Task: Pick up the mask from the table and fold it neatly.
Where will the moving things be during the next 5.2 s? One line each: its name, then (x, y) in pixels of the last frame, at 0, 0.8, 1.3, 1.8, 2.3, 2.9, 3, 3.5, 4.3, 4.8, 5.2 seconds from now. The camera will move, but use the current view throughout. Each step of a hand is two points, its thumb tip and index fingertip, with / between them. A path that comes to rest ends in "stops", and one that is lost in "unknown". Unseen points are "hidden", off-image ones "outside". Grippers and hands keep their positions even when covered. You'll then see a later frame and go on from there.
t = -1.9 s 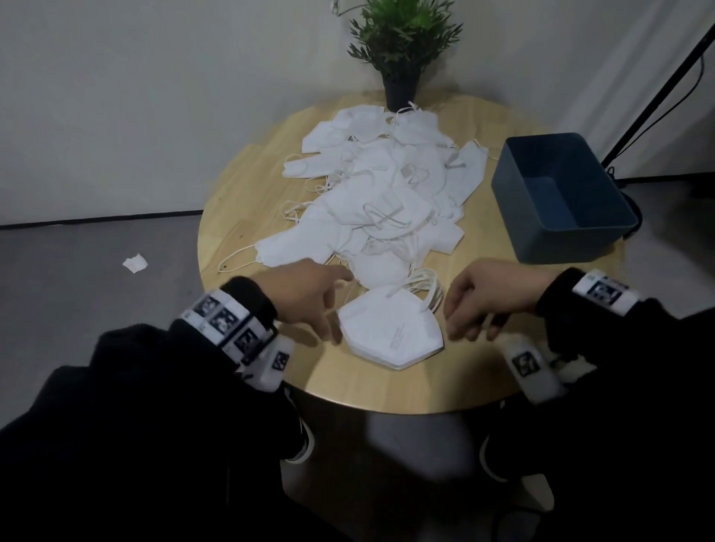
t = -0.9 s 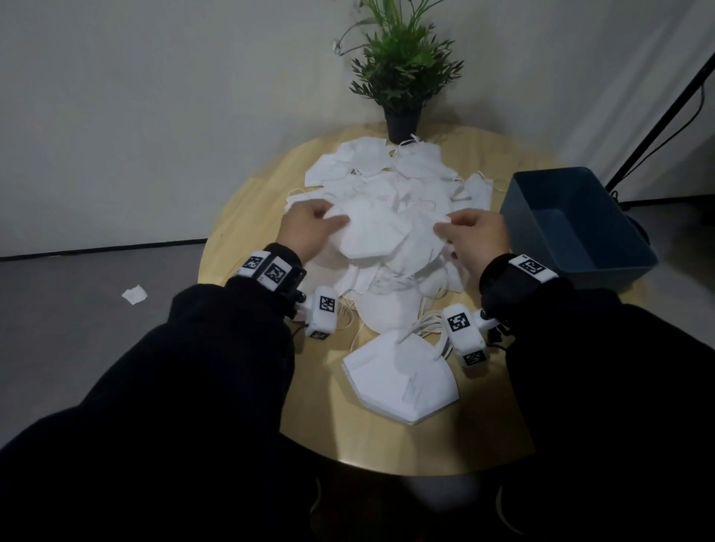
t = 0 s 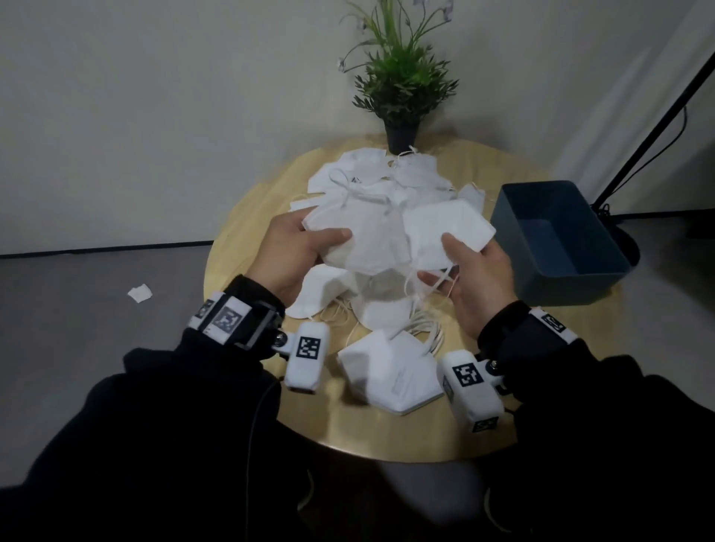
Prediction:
white folded KN95 mask: (360, 234) (376, 304) (360, 286) (354, 263) (402, 281) hidden hidden hidden hidden hidden hidden
white folded KN95 mask: (447, 232) (405, 271) (378, 269) hidden hidden (379, 306) (381, 312) (390, 368) (394, 365) (393, 365) (396, 371)
left hand: (345, 235)/(345, 215) (372, 290)/(380, 277) (372, 260)/(373, 245) (343, 240)/(337, 234) (392, 298)/(397, 296) (351, 281)/(370, 260) (345, 296)/(364, 277) (358, 364)/(366, 341) (349, 403)/(359, 336) (345, 396)/(355, 347) (363, 364)/(370, 354)
right hand: (445, 240)/(447, 226) (407, 269)/(403, 272) (396, 281)/(405, 298) (423, 240)/(416, 260) (411, 248)/(392, 268) (419, 261)/(413, 275) (433, 258)/(438, 268) (438, 324)/(439, 325) (446, 414)/(441, 378) (438, 404)/(441, 379) (415, 359)/(410, 346)

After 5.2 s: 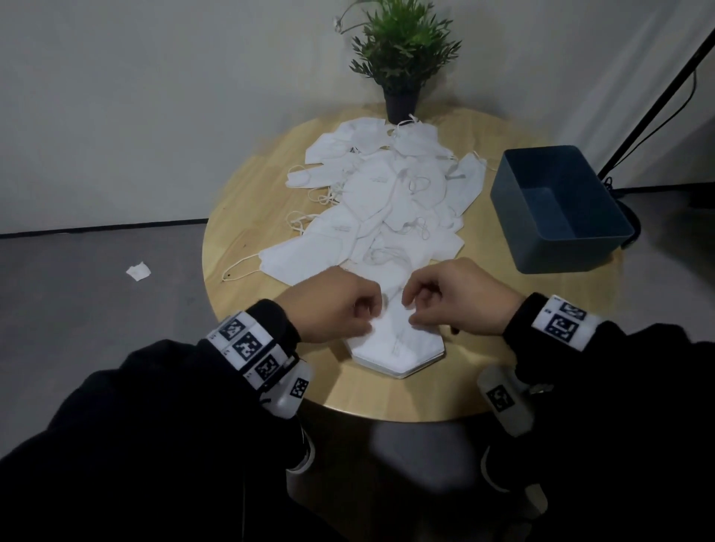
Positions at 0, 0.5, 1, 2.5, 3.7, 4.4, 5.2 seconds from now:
white folded KN95 mask: (331, 237) (331, 237) (331, 237) (432, 210) (428, 219) (410, 218) hidden
white folded KN95 mask: hidden hidden hidden (364, 218) (342, 237) (399, 220) (372, 234)
left hand: (364, 328)/(370, 318) (344, 243)/(345, 239) (300, 205)/(306, 187) (349, 231)/(333, 197) (327, 231)/(319, 218) (369, 210)/(374, 187) (354, 211)/(361, 192)
right hand: (415, 321)/(411, 309) (409, 239)/(417, 258) (420, 212)/(418, 219) (440, 212)/(443, 200) (444, 217)/(444, 205) (425, 225)/(413, 207) (413, 201)/(426, 224)

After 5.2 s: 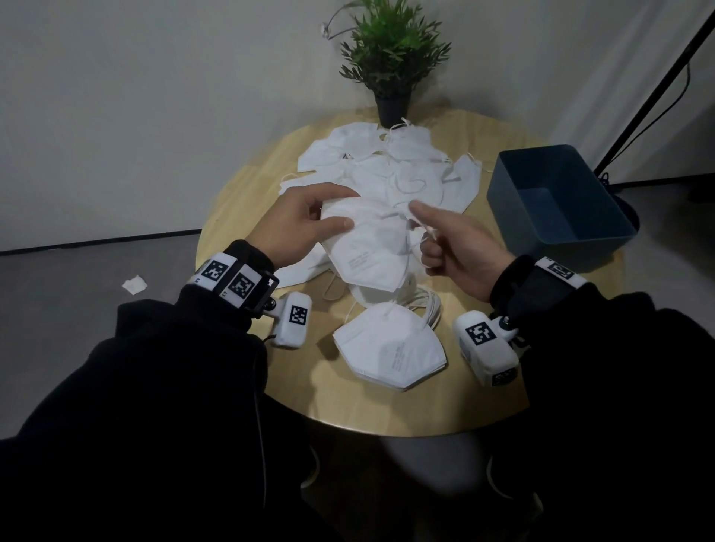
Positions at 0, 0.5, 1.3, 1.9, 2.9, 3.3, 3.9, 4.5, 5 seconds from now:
white folded KN95 mask: (368, 244) (367, 260) (389, 337) stops
white folded KN95 mask: hidden hidden (322, 244) (322, 244) (322, 244) (322, 244) (337, 236) (350, 196) (438, 211)
left hand: (348, 221)/(354, 202) (334, 233)/(348, 223) (350, 342)/(339, 335) (348, 382)/(358, 302) (316, 344)/(340, 300) (361, 342)/(371, 329) (333, 263)/(350, 220) (334, 184)/(342, 177) (329, 210)/(335, 205)
right hand: (408, 209)/(422, 232) (424, 229)/(436, 229) (427, 287)/(426, 279) (456, 370)/(458, 353) (451, 371)/(471, 351) (406, 340)/(395, 332) (440, 216)/(437, 226) (430, 206)/(418, 231) (454, 206)/(454, 203)

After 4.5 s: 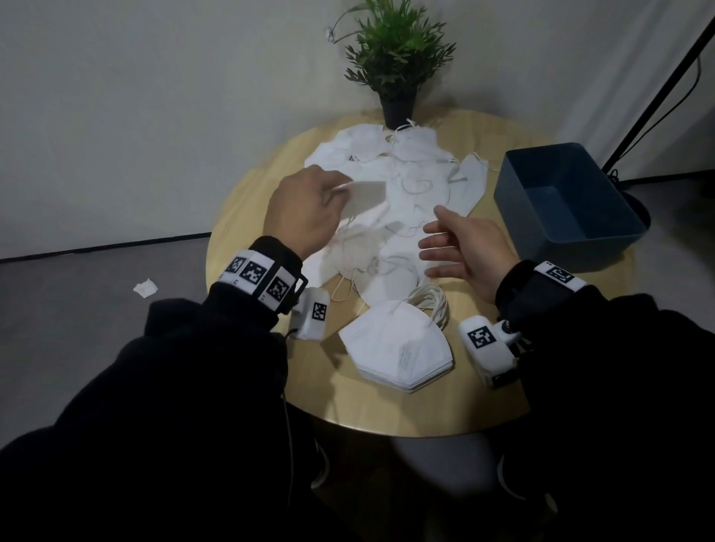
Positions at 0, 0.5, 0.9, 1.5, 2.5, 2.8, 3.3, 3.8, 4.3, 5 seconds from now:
white folded KN95 mask: (357, 199) (446, 212) (444, 209) (439, 220) (404, 255) hidden hidden hidden hidden hidden
white folded KN95 mask: (364, 210) (364, 210) (361, 206) (360, 210) (387, 257) (375, 257) (387, 286) (392, 331) (398, 340) hidden
left hand: (341, 187)/(349, 180) (336, 213)/(342, 207) (334, 222)/(333, 225) (347, 212)/(329, 239) (351, 228)/(353, 226) (347, 223)/(347, 203) (355, 256)/(367, 244) (351, 322)/(348, 322) (364, 334)/(355, 310) (388, 358)/(375, 305)
right hand: (437, 207)/(426, 232) (461, 206)/(461, 203) (458, 217)/(459, 209) (462, 210)/(456, 201) (421, 232)/(411, 219) (447, 203)/(439, 222) (435, 235)/(431, 234) (443, 284)/(432, 277) (440, 244)/(465, 265) (421, 369)/(435, 313)

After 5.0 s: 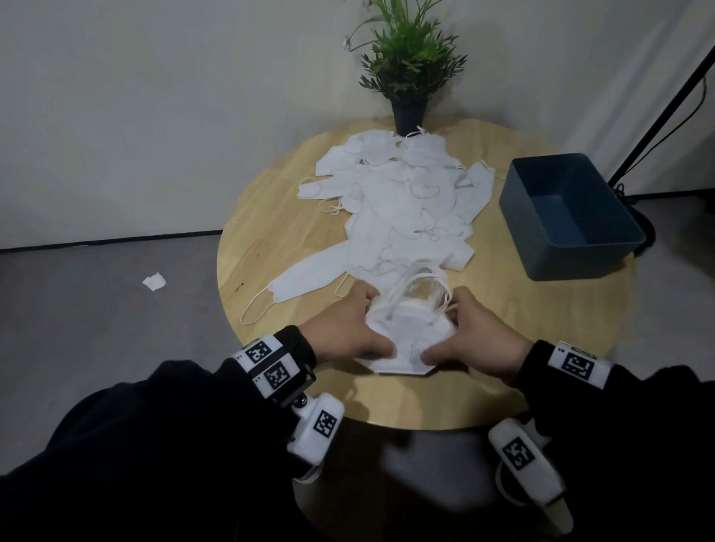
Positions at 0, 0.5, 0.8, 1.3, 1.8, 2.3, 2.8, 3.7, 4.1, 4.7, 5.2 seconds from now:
stack of folded white masks: (409, 332) (419, 299) (412, 338) (428, 364) (426, 359) (426, 359) (429, 341) (430, 321) (427, 320) stops
white cup-shaped mask: (396, 279) (396, 279) (396, 279) (396, 279) (393, 296) (355, 269) stops
left hand: (391, 351)/(380, 300) (413, 339)/(388, 272) (400, 352)/(395, 323) (416, 373)/(407, 335) (370, 314)/(405, 298) (386, 385)/(413, 289) (384, 371)/(385, 324) (386, 349)/(375, 324) (353, 333)/(373, 284) (401, 325)/(415, 311) (397, 190)/(395, 182)
right hand: (423, 362)/(438, 309) (408, 316)/(414, 294) (413, 298)/(408, 303) (450, 321)/(447, 323) (463, 317)/(450, 303) (450, 296)/(491, 323) (472, 378)/(472, 356) (466, 353)/(469, 332) (490, 345)/(481, 312) (441, 328)/(430, 307) (453, 198)/(452, 203)

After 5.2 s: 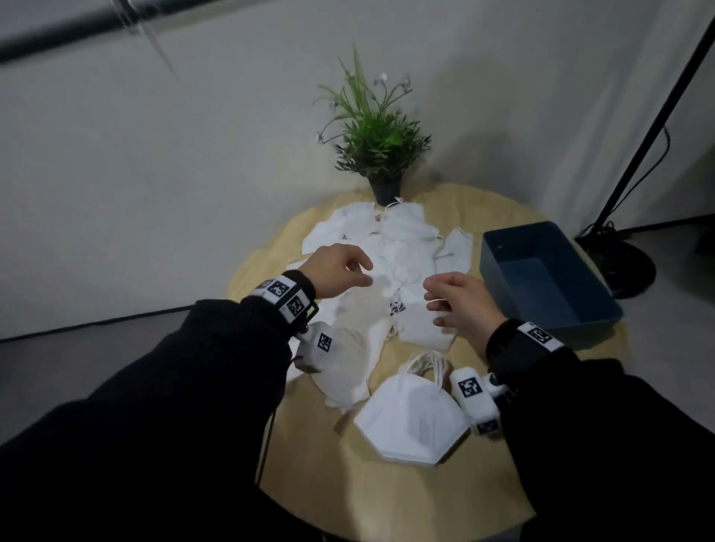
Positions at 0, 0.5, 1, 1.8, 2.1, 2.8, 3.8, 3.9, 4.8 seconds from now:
long white fish-shaped mask: (360, 276) (358, 262) (290, 308) (290, 279) (285, 284) (288, 294) stops
white folded KN95 mask: (354, 220) (354, 220) (354, 220) (339, 213) (340, 226) (317, 175) (409, 282) (414, 280) (403, 278)
white folded KN95 mask: (323, 237) (323, 237) (323, 237) (323, 237) (323, 237) hidden (354, 279) (362, 270) (394, 260)
left hand: (372, 279)/(370, 270) (363, 287)/(345, 271) (282, 298)/(267, 281) (298, 270)/(299, 256) (305, 270)/(304, 252) (305, 234)/(286, 217) (345, 284)/(346, 291) (350, 269)/(349, 282) (386, 279)/(379, 277)
right hand: (426, 284)/(426, 287) (402, 279)/(433, 253) (429, 291)/(435, 271) (344, 227)/(330, 211) (340, 239)/(328, 214) (336, 184)/(333, 177) (425, 298)/(438, 265) (429, 296)/(440, 263) (411, 292)/(403, 278)

